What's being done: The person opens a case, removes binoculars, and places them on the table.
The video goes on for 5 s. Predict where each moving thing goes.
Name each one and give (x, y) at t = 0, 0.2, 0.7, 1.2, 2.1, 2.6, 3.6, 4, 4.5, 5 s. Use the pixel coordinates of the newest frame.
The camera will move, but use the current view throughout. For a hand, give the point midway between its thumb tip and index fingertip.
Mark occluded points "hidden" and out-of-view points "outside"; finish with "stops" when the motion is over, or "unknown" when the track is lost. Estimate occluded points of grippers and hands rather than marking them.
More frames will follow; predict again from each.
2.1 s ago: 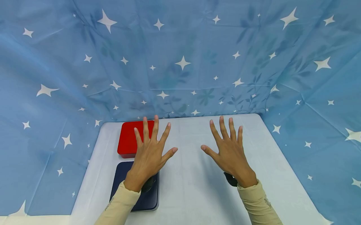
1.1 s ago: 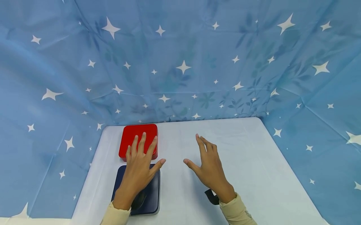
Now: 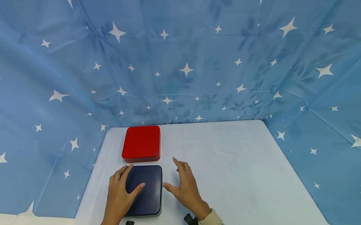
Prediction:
dark blue square tin lid: (141, 189) (141, 189) (141, 189) (140, 190) (140, 190) (139, 189) (148, 184) (157, 183) (170, 185) (179, 187)
left hand: (140, 175) (138, 178) (133, 184) (131, 188) (131, 189) (130, 189) (139, 183) (148, 183) (161, 186) (169, 188)
right hand: (170, 171) (168, 174) (162, 180) (158, 185) (158, 189) (157, 187) (168, 182) (177, 182) (190, 185) (199, 187)

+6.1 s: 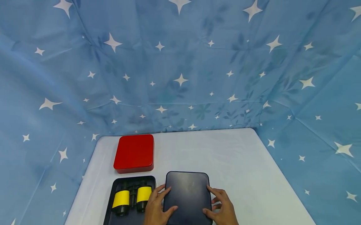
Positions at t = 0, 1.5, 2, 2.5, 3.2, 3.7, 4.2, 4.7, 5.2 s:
right hand: (207, 198) (211, 201) (210, 202) (209, 202) (209, 204) (209, 204) (209, 204) (208, 199) (200, 195)

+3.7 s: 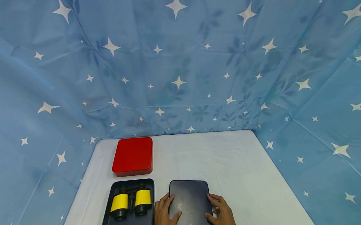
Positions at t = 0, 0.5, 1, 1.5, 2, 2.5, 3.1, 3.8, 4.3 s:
left hand: (180, 206) (180, 205) (182, 202) (180, 199) (172, 197) (162, 195) (154, 195) (138, 196) (133, 197)
right hand: (208, 206) (208, 206) (207, 201) (199, 197) (190, 196) (181, 193) (169, 193) (160, 194) (154, 193)

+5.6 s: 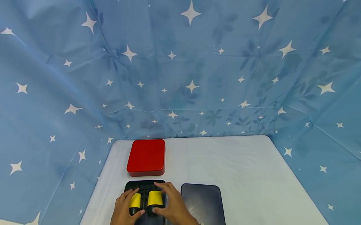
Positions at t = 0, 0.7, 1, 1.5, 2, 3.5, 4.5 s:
left hand: (144, 202) (144, 204) (144, 204) (144, 204) (143, 202) (141, 203) (135, 201)

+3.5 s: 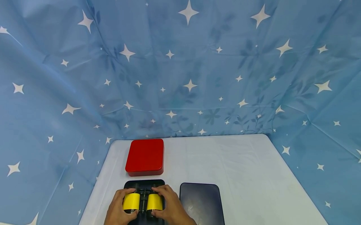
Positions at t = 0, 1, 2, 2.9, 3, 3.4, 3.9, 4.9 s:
yellow and black binoculars: (143, 201) (140, 199) (145, 195) (151, 193) (152, 193) (154, 192) (160, 191) (168, 192)
left hand: (140, 203) (134, 201) (140, 196) (146, 194) (146, 194) (149, 193) (154, 192) (163, 193)
right hand: (152, 202) (151, 201) (157, 195) (163, 194) (164, 193) (167, 192) (172, 191) (181, 192)

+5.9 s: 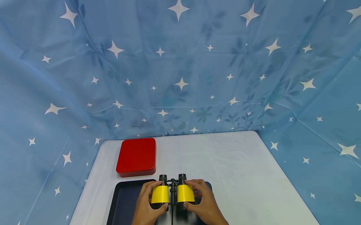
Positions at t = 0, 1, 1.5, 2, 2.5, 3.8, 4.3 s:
yellow and black binoculars: (173, 193) (183, 194) (187, 195) (192, 196) (195, 197) (207, 199) (213, 199)
left hand: (168, 193) (177, 193) (181, 194) (186, 195) (189, 197) (198, 200) (204, 200)
right hand: (186, 192) (196, 194) (200, 194) (204, 196) (207, 197) (220, 199) (226, 200)

